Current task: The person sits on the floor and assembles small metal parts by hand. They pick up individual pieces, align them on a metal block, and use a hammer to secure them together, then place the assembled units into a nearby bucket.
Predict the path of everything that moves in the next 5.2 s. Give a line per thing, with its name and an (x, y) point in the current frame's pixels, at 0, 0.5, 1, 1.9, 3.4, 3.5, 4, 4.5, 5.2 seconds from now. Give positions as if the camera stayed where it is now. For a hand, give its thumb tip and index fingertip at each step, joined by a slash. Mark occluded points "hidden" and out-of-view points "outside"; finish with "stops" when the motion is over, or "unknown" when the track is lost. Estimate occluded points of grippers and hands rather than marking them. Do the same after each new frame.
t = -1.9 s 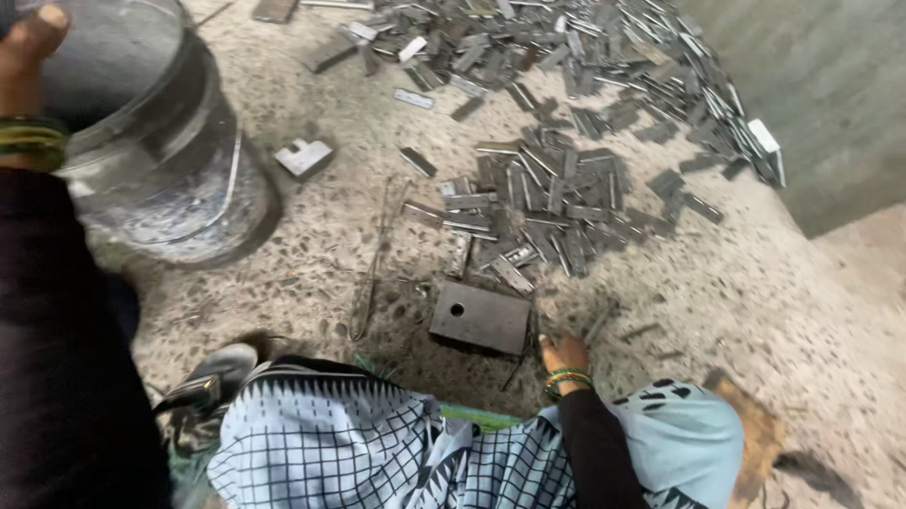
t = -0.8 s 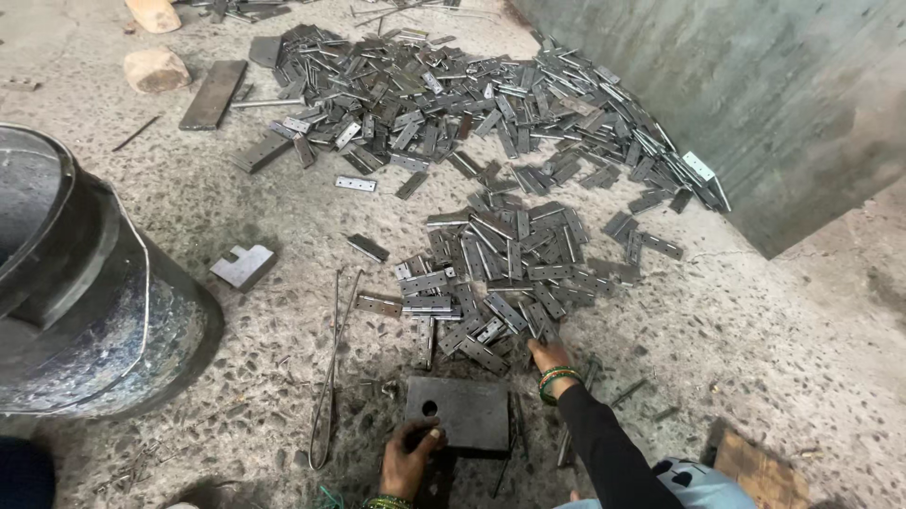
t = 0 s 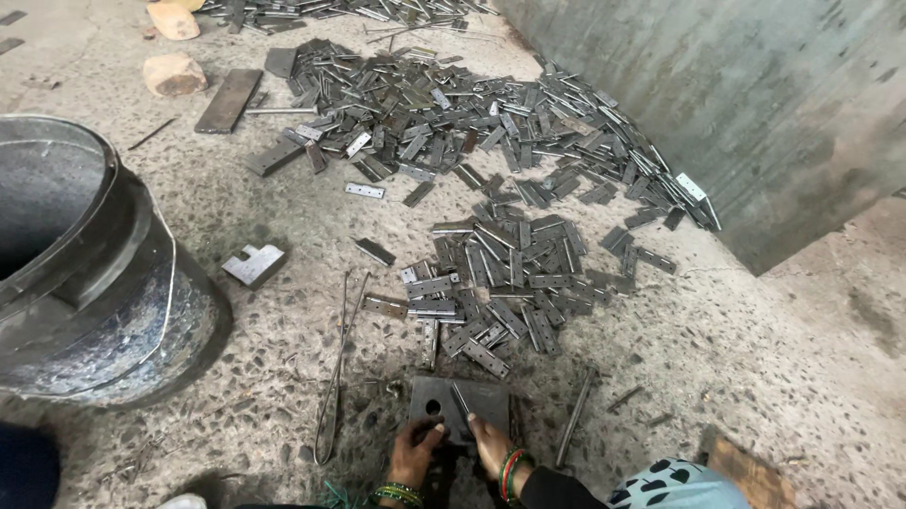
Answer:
bunch of steel hinges: (462, 404) (434, 414) (441, 407) (441, 414) (403, 420) (403, 413) (403, 413) (394, 415) (406, 420)
steel hinge: (486, 359) (486, 359) (486, 359) (486, 359) (425, 408) (431, 400) hidden hidden hidden
steel hinge: hidden hidden (505, 321) (505, 321) (505, 321) (505, 321) (505, 321) (486, 315) (467, 381)
left hand: (442, 428)/(441, 419) (441, 414)/(435, 413) (433, 415)/(435, 407) (428, 415)/(425, 402) (423, 414)/(418, 416) (421, 412)/(418, 409) (403, 402)/(410, 401) (399, 398)/(400, 402) (405, 398)/(403, 408)
right hand: (473, 416)/(474, 424) (450, 434)/(465, 426) (452, 414)/(458, 406) (459, 409)/(462, 421) (447, 419)/(448, 411) (451, 402)/(453, 398) (444, 381)/(445, 377) (478, 323)/(482, 310) (469, 397)/(476, 385)

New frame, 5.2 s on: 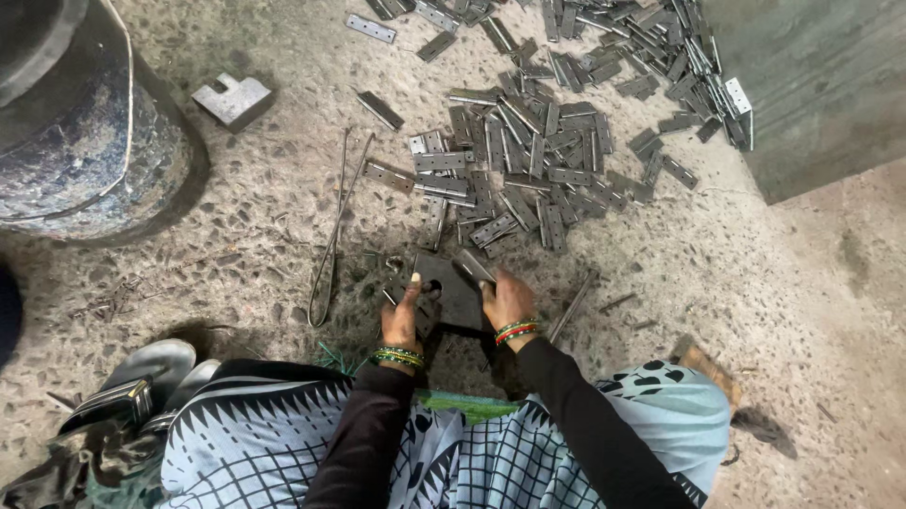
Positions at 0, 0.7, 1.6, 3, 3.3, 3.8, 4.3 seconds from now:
bunch of steel hinges: (412, 300) (415, 279) (418, 297) (427, 300) (421, 296) (416, 300) (416, 304)
steel hinge: (476, 267) (508, 206) (477, 288) (460, 293) hidden hidden hidden
steel hinge: hidden hidden (490, 233) (490, 233) (490, 233) (499, 231) (474, 289)
left hand: (414, 279)/(408, 288) (432, 283)/(433, 277) (444, 293)/(433, 303) (438, 297)/(434, 288) (434, 288)/(437, 286) (427, 285)/(431, 284) (422, 283)/(418, 290)
right hand: (479, 285)/(488, 273) (514, 213)/(526, 207) (474, 302)/(492, 288) (473, 287)/(474, 285) (459, 282)/(457, 278) (498, 240)/(502, 218) (491, 298)/(485, 264)

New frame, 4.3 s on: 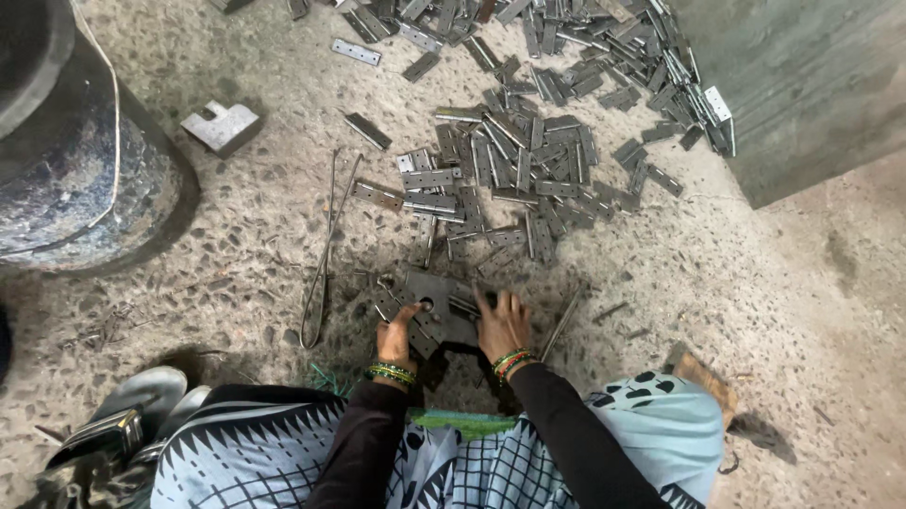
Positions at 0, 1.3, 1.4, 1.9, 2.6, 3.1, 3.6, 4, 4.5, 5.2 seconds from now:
steel hinge: (539, 238) (532, 239) (529, 236) (531, 229) (466, 304) (433, 308) hidden hidden hidden hidden
steel hinge: hidden hidden hidden hidden (528, 237) (528, 237) (511, 246) (485, 291) (473, 299) (449, 304)
left hand: (412, 299)/(408, 305) (423, 299)/(422, 294) (425, 299)/(424, 295) (423, 295)/(423, 294) (424, 295)/(415, 294) (420, 300)/(414, 291) (421, 292)/(416, 285) (420, 293)/(411, 286) (426, 299)/(419, 293) (438, 303)/(426, 295)
right hand: (481, 313)/(475, 279) (536, 263)/(552, 244) (536, 267)/(550, 245) (529, 242)/(533, 230) (476, 303)/(485, 286) (444, 300)/(442, 297) (510, 247)/(530, 259) (496, 293)/(485, 264) (479, 302)/(485, 296) (454, 320)/(454, 301)

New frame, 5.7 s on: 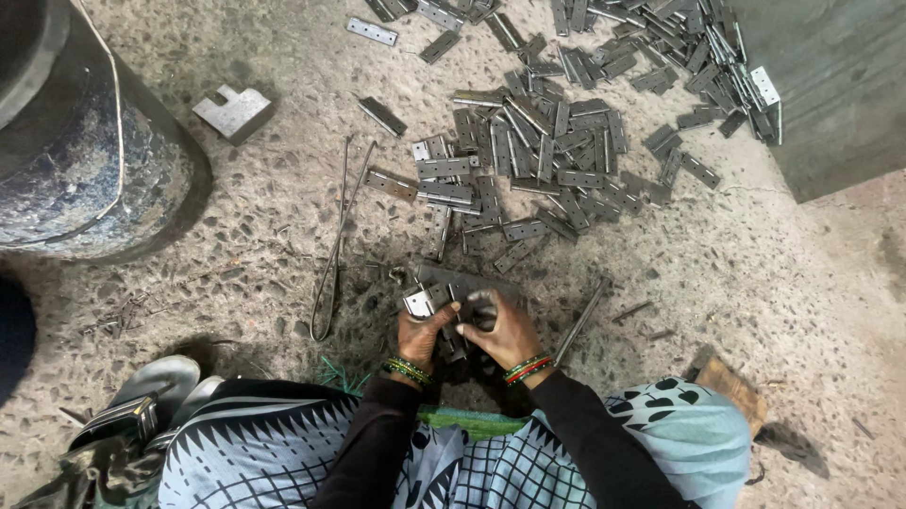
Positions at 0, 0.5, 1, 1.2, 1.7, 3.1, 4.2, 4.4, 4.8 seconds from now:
bunch of steel hinges: (432, 315) (437, 320) (440, 323) (442, 325) (440, 328) (424, 311) (417, 307) (416, 300) (416, 309)
steel hinge: (515, 254) (515, 254) (515, 254) (515, 254) (496, 278) (442, 318) hidden hidden hidden
steel hinge: (524, 229) (524, 229) (524, 229) (524, 229) (524, 229) (524, 229) (511, 238) (472, 290) (477, 301)
left hand: (457, 308)/(444, 294) (459, 312)/(448, 294) (452, 307)/(440, 298) (441, 305)/(437, 296) (436, 302)/(445, 298) (426, 303)/(435, 298) (426, 294)/(415, 286) stops
right hand: (458, 330)/(474, 296) (473, 336)/(477, 309) (472, 325)/(484, 307) (479, 315)/(483, 297) (509, 286)/(500, 282) (436, 351)/(435, 328) (528, 264)/(522, 243) (488, 318)/(485, 287) (481, 308)/(503, 289)

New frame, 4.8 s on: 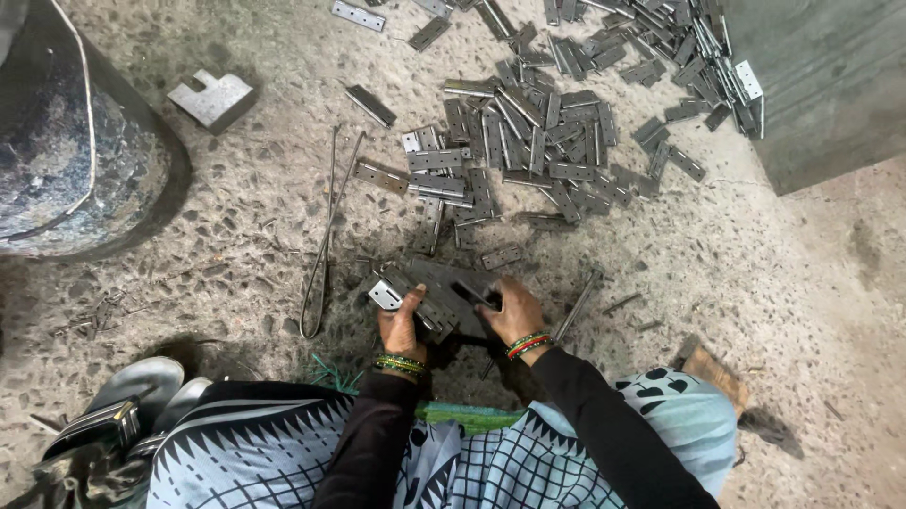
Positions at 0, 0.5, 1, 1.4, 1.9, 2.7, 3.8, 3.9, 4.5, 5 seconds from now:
small steel hammer: (576, 307) (576, 307) (576, 307) (576, 307) (576, 307) (575, 303) (567, 228) (543, 280) (475, 291) (480, 293)
bunch of steel hinges: (409, 304) (411, 307) (411, 306) (421, 305) (439, 304) (460, 300) stops
steel hinge: (471, 296) (469, 300) (466, 295) (453, 299) (462, 297) hidden hidden hidden hidden hidden
left hand: (419, 289)/(407, 286) (421, 294)/(414, 289) (427, 291)/(414, 287) (449, 294)/(423, 276) (443, 295)/(431, 279) (481, 312)/(470, 282) stops
right hand: (475, 303)/(497, 284) (483, 309)/(478, 275) (471, 308)/(484, 297) (466, 314)/(477, 299) (483, 290)/(485, 295) (552, 321)/(587, 314) (562, 316)/(543, 318) (538, 339)/(524, 335) (502, 331)/(516, 363) (523, 331)/(521, 347)

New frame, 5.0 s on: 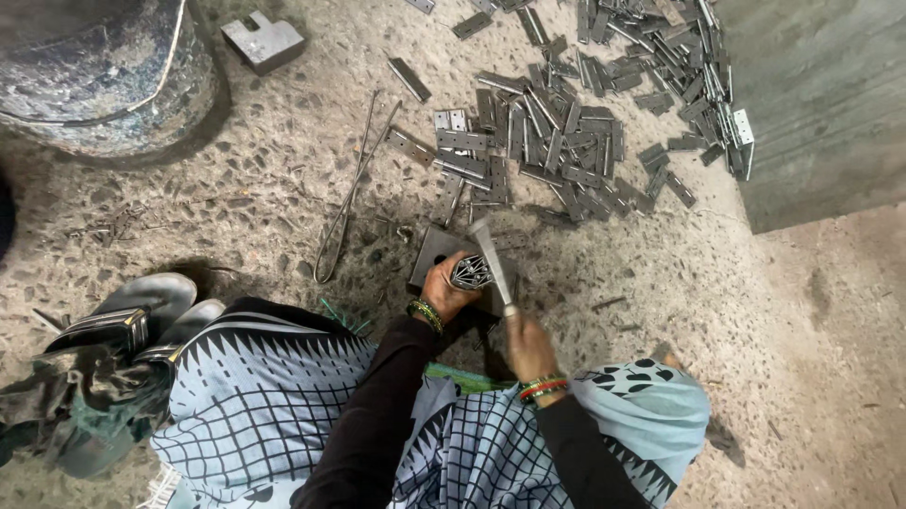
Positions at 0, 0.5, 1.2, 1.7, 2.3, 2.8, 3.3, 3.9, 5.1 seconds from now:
small steel hammer: (494, 267) (500, 269) (503, 268) (565, 325) (581, 313) stops
bunch of steel hinges: (469, 273) (471, 273) (461, 276) (342, 206) hidden hidden hidden hidden hidden
rusty steel hinge: (411, 147) (411, 147) (411, 147) (411, 147) (411, 147) (400, 129) (417, 180) (459, 254) (447, 240)
left hand: (483, 293)/(479, 262) (481, 293)/(478, 264) (475, 289)/(466, 260) (341, 204)/(351, 191) (303, 126)/(263, 60) (394, 210)/(391, 202) (395, 210)/(388, 201) (420, 235)/(417, 230) (441, 233)/(436, 228)
right hand: (527, 310)/(519, 328) (516, 313)/(518, 346) (522, 304)/(518, 329) (532, 313)/(555, 324) (498, 296)/(515, 286) (411, 164)/(414, 143) (424, 181)/(435, 180) (475, 263)/(466, 277) (466, 253)/(463, 289)

